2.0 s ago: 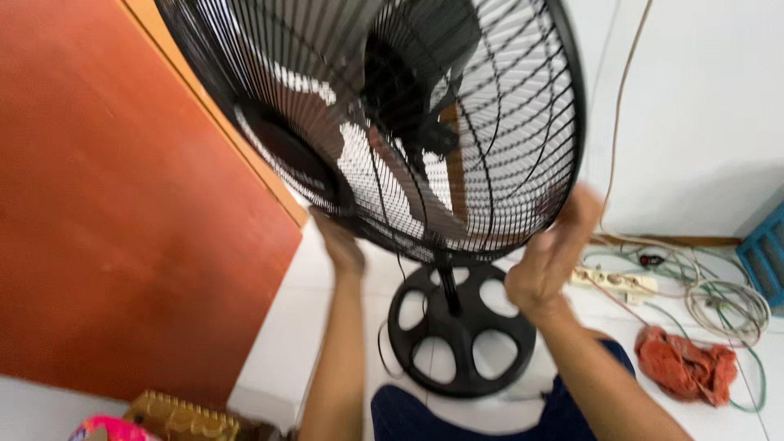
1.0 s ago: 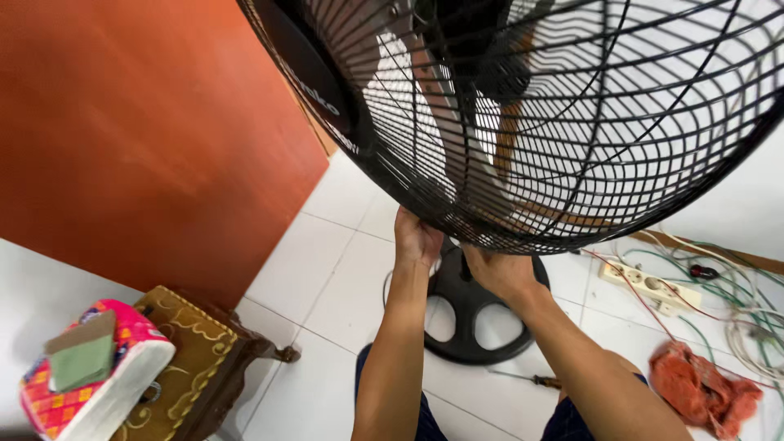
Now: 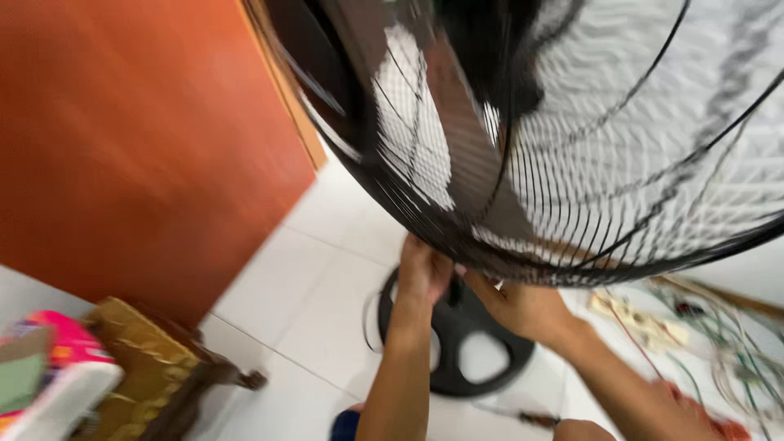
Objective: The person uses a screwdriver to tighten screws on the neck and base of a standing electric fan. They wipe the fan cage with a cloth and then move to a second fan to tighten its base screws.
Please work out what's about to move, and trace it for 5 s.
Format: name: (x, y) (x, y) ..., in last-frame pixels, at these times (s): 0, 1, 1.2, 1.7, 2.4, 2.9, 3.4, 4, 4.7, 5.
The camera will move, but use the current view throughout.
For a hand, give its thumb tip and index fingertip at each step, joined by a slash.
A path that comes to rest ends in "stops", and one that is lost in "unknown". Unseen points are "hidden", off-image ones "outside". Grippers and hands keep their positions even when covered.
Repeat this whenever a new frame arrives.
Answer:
black and yellow screwdriver: (522, 416) (518, 337) (528, 327) (536, 336) (543, 333) (541, 319) (532, 311) (527, 346) (534, 352) (540, 340)
black front fan grille: (361, 104) (414, 208) (398, 218) stops
black standing fan: (490, 147) (483, 220) stops
left hand: (435, 222)/(439, 209) (443, 233)/(445, 215) (455, 242)/(457, 228) (453, 240)/(463, 234) (451, 235)/(460, 228) (449, 235)/(458, 230) (445, 234)/(456, 229) (451, 234)/(459, 226) (449, 233)/(453, 227) (447, 234)/(452, 228)
right hand: (472, 272)/(471, 256) (529, 362)/(527, 332) (533, 345)/(535, 312) (540, 352)/(546, 318) (550, 337)/(548, 313) (556, 336)/(575, 321) (555, 340)/(580, 316) (556, 362)/(557, 342) (560, 365)/(554, 338) (557, 350)/(566, 319)

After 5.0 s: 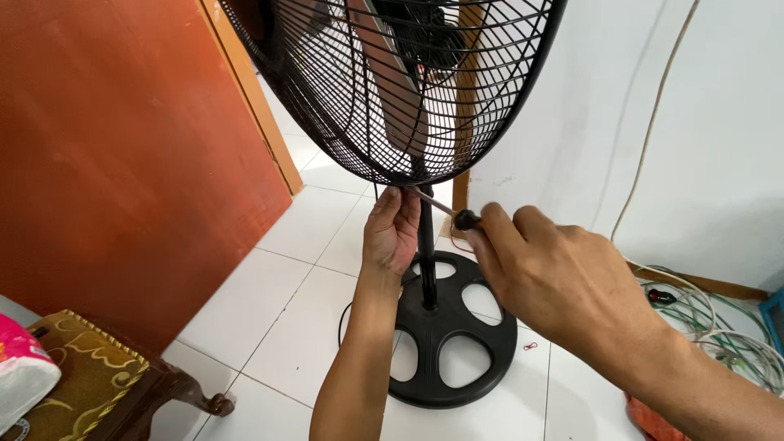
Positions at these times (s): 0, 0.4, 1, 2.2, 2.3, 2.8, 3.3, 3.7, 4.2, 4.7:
black and yellow screwdriver: (457, 217) (457, 216) (450, 217) (454, 217) (452, 219) (458, 222) (511, 250) (481, 417) hidden hidden
left hand: (394, 193)/(399, 186) (395, 192)/(399, 185) (401, 193)/(403, 187) (402, 192)/(407, 184) (402, 192)/(407, 184) (402, 193)/(406, 187) (399, 192)/(406, 187) (407, 208)/(412, 197) (488, 418)/(482, 411) (469, 319)/(469, 313)
right hand: (486, 249)/(493, 221) (482, 253)/(493, 220) (472, 255)/(474, 228) (490, 258)/(484, 227) (494, 259)/(483, 230) (483, 270)/(489, 237) (551, 293)/(548, 265) (491, 427)/(486, 416) (487, 434)/(486, 425) (486, 385)/(486, 361)

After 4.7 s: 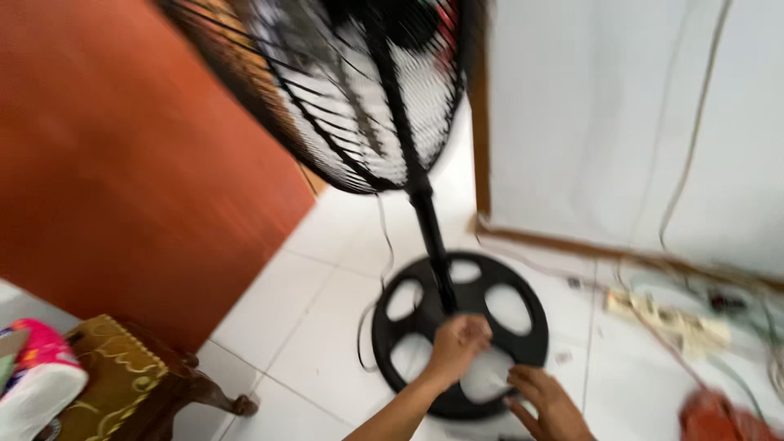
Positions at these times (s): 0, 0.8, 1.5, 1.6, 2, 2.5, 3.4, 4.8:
black front fan grille: (288, 86) outside outside outside outside outside (217, 165) (650, 425)
black standing fan: (414, 172) (398, 114) (389, 90) (387, 85) (405, 90) (368, 64) (353, 111) (353, 111)
left hand: (487, 332)/(487, 326) (286, 154)/(333, 145) (290, 154)/(333, 147) (281, 148)/(320, 140) (248, 126)/(301, 121) (243, 109)/(291, 88) (254, 281)/(286, 244) (539, 402)/(586, 402)
right hand: (508, 405)/(508, 378) (406, 159)/(429, 134) (407, 166)/(434, 112) (406, 163)/(434, 112) (320, 78)/outside (246, 71)/outside (254, 294)/(288, 153) outside

